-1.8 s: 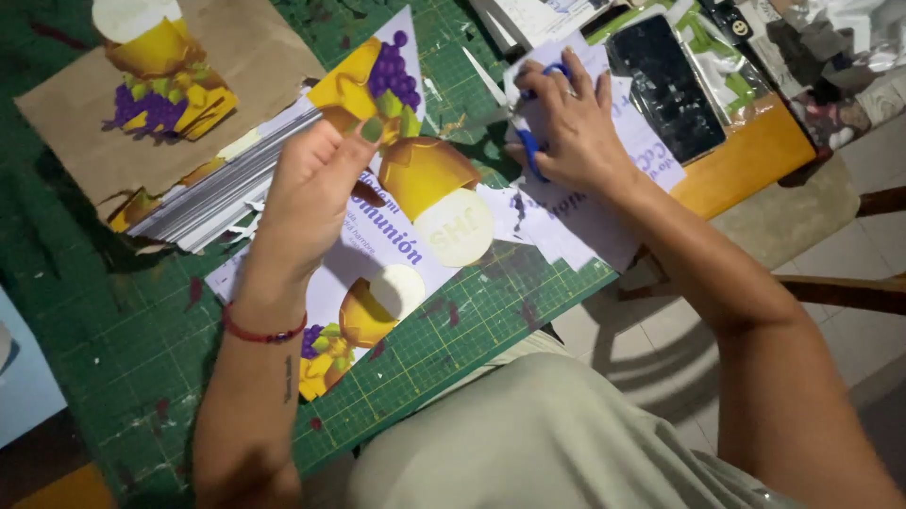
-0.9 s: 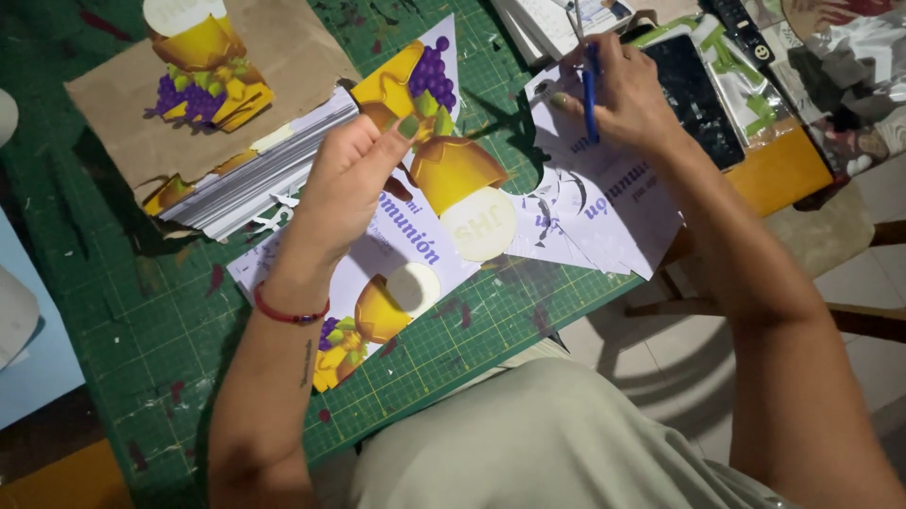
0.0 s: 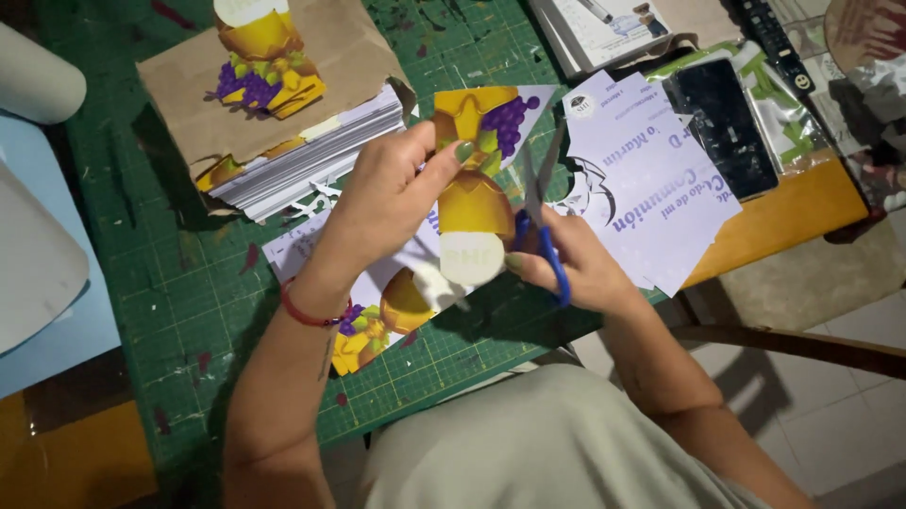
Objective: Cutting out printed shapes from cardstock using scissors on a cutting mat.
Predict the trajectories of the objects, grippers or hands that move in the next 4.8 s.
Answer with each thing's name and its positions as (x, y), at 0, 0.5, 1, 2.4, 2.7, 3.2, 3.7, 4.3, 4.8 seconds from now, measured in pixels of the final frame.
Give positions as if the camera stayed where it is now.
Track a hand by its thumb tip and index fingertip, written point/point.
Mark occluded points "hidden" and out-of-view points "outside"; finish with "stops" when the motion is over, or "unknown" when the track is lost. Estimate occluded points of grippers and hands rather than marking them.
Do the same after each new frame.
blue-handled scissors: (537, 222) (514, 226) (520, 232) (528, 230) (528, 230) (529, 228) (548, 222) (556, 177) (553, 180)
cardstock chalice and grapes cutout: (478, 175) (482, 207) (488, 211) (498, 206) (498, 205) (499, 203) (509, 201) (535, 203) (537, 202)
left hand: (452, 152)/(441, 181) (477, 169)/(443, 192) (479, 168)/(453, 198) (497, 184)/(459, 219) (499, 184)/(464, 216) (498, 183)/(465, 216) (513, 186)/(491, 222) (522, 200)/(491, 247) (511, 207)/(481, 255)
right hand: (506, 263)/(510, 247) (496, 275)/(508, 253) (491, 278)/(495, 250) (503, 274)/(505, 240) (497, 275)/(505, 241) (503, 269)/(507, 249) (521, 275)/(515, 238) (532, 287)/(523, 257) (540, 285)/(534, 260)

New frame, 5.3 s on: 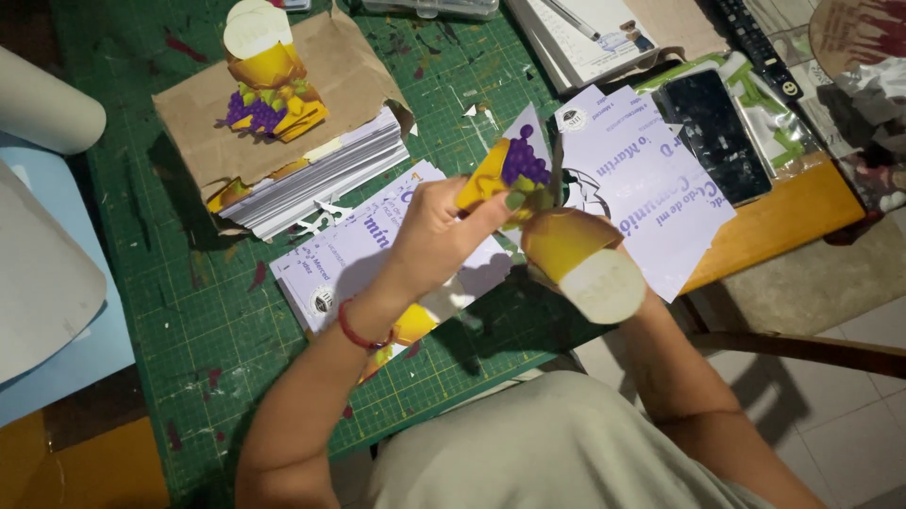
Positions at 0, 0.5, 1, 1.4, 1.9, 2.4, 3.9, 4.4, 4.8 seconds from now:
blue-handled scissors: (558, 191) (557, 204) (555, 205) (560, 193) (552, 207) (561, 208) (547, 218) (550, 202) (532, 215)
cardstock chalice and grapes cutout: (546, 216) (560, 220) (562, 222) (555, 217) (550, 232) (577, 234) (538, 248) (536, 228) (514, 236)
left hand: (519, 195)/(507, 233) (524, 198)/(523, 228) (525, 202)/(518, 235) (522, 205)/(507, 236) (517, 202)/(517, 221) (521, 211)/(526, 234) (490, 212)/(480, 245) (507, 225)/(503, 225) (507, 193)/(496, 219)
right hand: (537, 285)/(533, 256) (518, 258)/(529, 226) (502, 244)/(506, 230) (517, 279)/(530, 229) (515, 283)/(526, 244) (522, 269)/(502, 252) (569, 292)/(535, 266) (541, 301)/(524, 269) (528, 301)/(516, 272)

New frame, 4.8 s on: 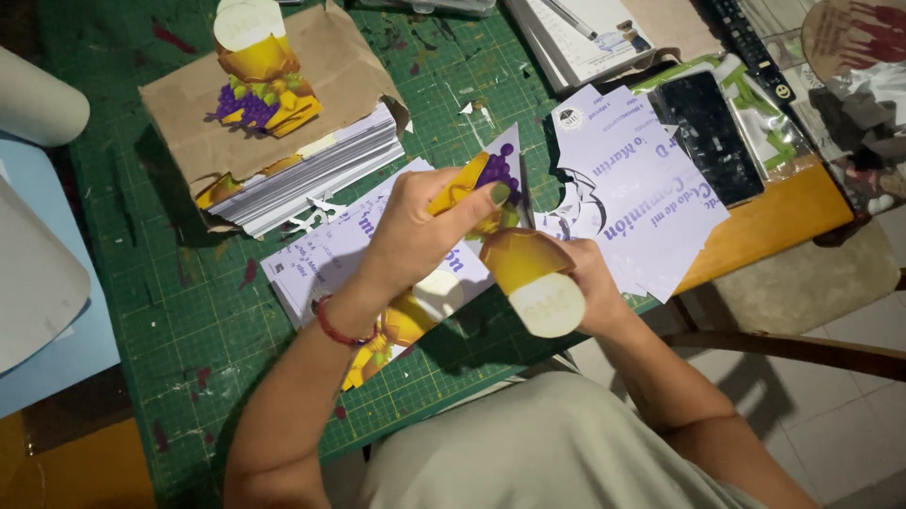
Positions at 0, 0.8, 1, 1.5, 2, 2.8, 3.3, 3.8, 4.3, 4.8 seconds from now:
blue-handled scissors: (528, 216) (526, 245) (522, 253) (518, 251) (539, 217) (546, 216) (534, 234) (526, 255) (522, 261) (524, 265)
cardstock chalice and grapes cutout: (510, 238) (497, 265) (488, 268) (484, 269) (537, 261) (553, 260) (522, 267) (500, 289) (482, 304) (471, 306)
left hand: (503, 195)/(492, 221) (496, 215)/(470, 244) (489, 221)/(451, 249) (487, 228)/(450, 257) (515, 217)/(494, 258) (520, 215)/(511, 249) (500, 221)/(473, 263) (499, 251)/(458, 279) (489, 260)/(430, 277) (485, 270)/(426, 275)
right hand: (524, 304)/(511, 273) (519, 329)/(502, 273) (504, 316)/(510, 285) (510, 309)/(511, 293) (527, 256)/(512, 258) (556, 291)/(532, 277) (520, 308)/(513, 272) (500, 308)/(511, 279) (508, 310)/(519, 295) (525, 311)/(533, 297)

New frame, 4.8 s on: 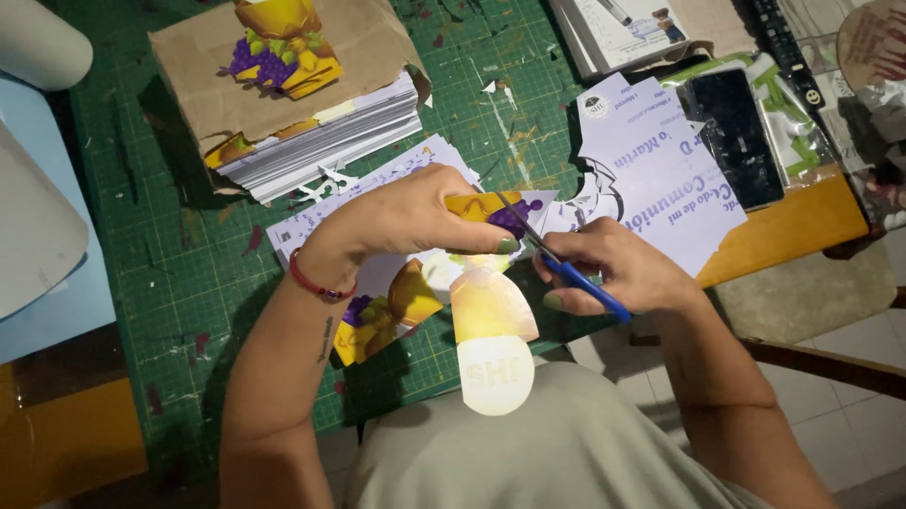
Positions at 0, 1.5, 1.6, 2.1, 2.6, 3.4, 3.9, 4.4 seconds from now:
blue-handled scissors: (546, 252) (563, 239) (563, 239) (571, 205) (577, 193) (571, 240) (560, 238) (549, 239)
cardstock chalice and grapes cutout: (490, 290) (544, 285) (544, 285) (574, 269) (599, 269) (550, 279) (515, 270) (502, 282)
left hand: (506, 253)/(446, 254) (542, 231)/(490, 260) (543, 232)/(492, 261) (541, 197)/(538, 221) (542, 196)/(535, 228) (532, 200)/(512, 234) (512, 187)/(506, 215) (501, 198)/(494, 226)
right hand: (545, 299)/(551, 286) (548, 291)/(536, 273) (550, 295)/(537, 271) (545, 258)/(546, 237) (541, 259)/(548, 247) (552, 291)/(553, 270) (544, 283)/(548, 274) (529, 288)/(534, 270)

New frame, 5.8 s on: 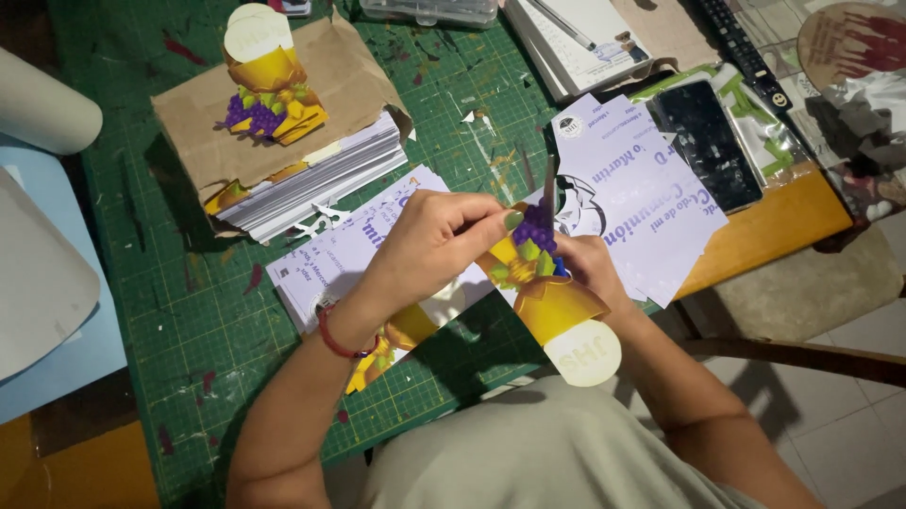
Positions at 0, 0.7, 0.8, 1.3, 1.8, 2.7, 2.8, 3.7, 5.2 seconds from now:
blue-handled scissors: (551, 233) (539, 211) (541, 211) (550, 214) (553, 214) (537, 210) (534, 214) (570, 217) (550, 231)
cardstock chalice and grapes cutout: (545, 290) (577, 291) (592, 290) (629, 267) (641, 275) (619, 272) (607, 280) (536, 249) (471, 241)
left hand: (501, 215)/(505, 243) (501, 217)/(518, 223) (501, 215)/(520, 226) (518, 213)/(519, 237) (528, 220)/(509, 243) (498, 210)/(501, 239) (493, 214)/(500, 240) (501, 193)/(501, 207) (453, 173)/(451, 192)
right hand: (521, 287)/(524, 266) (521, 281)/(529, 273) (520, 278)/(527, 270) (517, 267)/(524, 259) (538, 279)/(542, 271) (540, 273)/(542, 263) (517, 241)/(519, 232) (515, 256)/(526, 235) (524, 263)/(527, 260)

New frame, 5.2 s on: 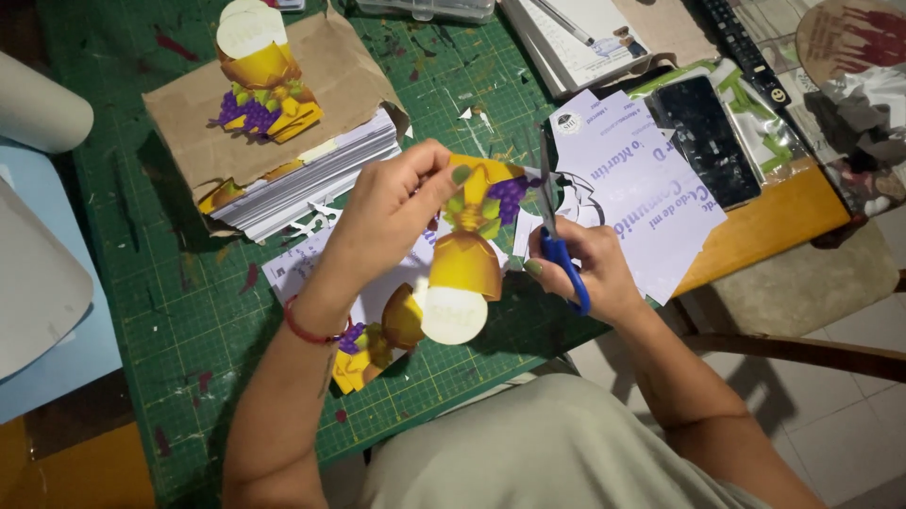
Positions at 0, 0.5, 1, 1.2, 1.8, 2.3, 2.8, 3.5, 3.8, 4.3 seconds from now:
blue-handled scissors: (551, 230) (557, 218) (541, 230) (540, 233) (562, 204) (543, 222) (541, 228) (542, 233) (539, 234) (528, 245)
cardstock chalice and grapes cutout: (471, 240) (482, 218) (450, 214) (447, 215) (475, 174) (441, 162) (446, 164) (451, 166) (442, 165) (439, 127)
left hand: (454, 172)/(451, 191) (497, 212)/(503, 188) (455, 207)/(473, 174) (451, 208)/(468, 175) (433, 151)/(482, 155) (490, 190)/(501, 183) (477, 176)/(483, 178) (477, 177)/(483, 169) (474, 175)/(482, 175) (465, 171)/(478, 192)
right hand: (525, 263)/(528, 260) (529, 247)/(530, 250) (514, 262)/(519, 255) (512, 265)/(517, 257) (536, 232)/(528, 235) (514, 248)/(513, 251) (506, 264)/(509, 253) (513, 272)/(517, 255) (515, 274)/(519, 259) (506, 287)/(513, 274)

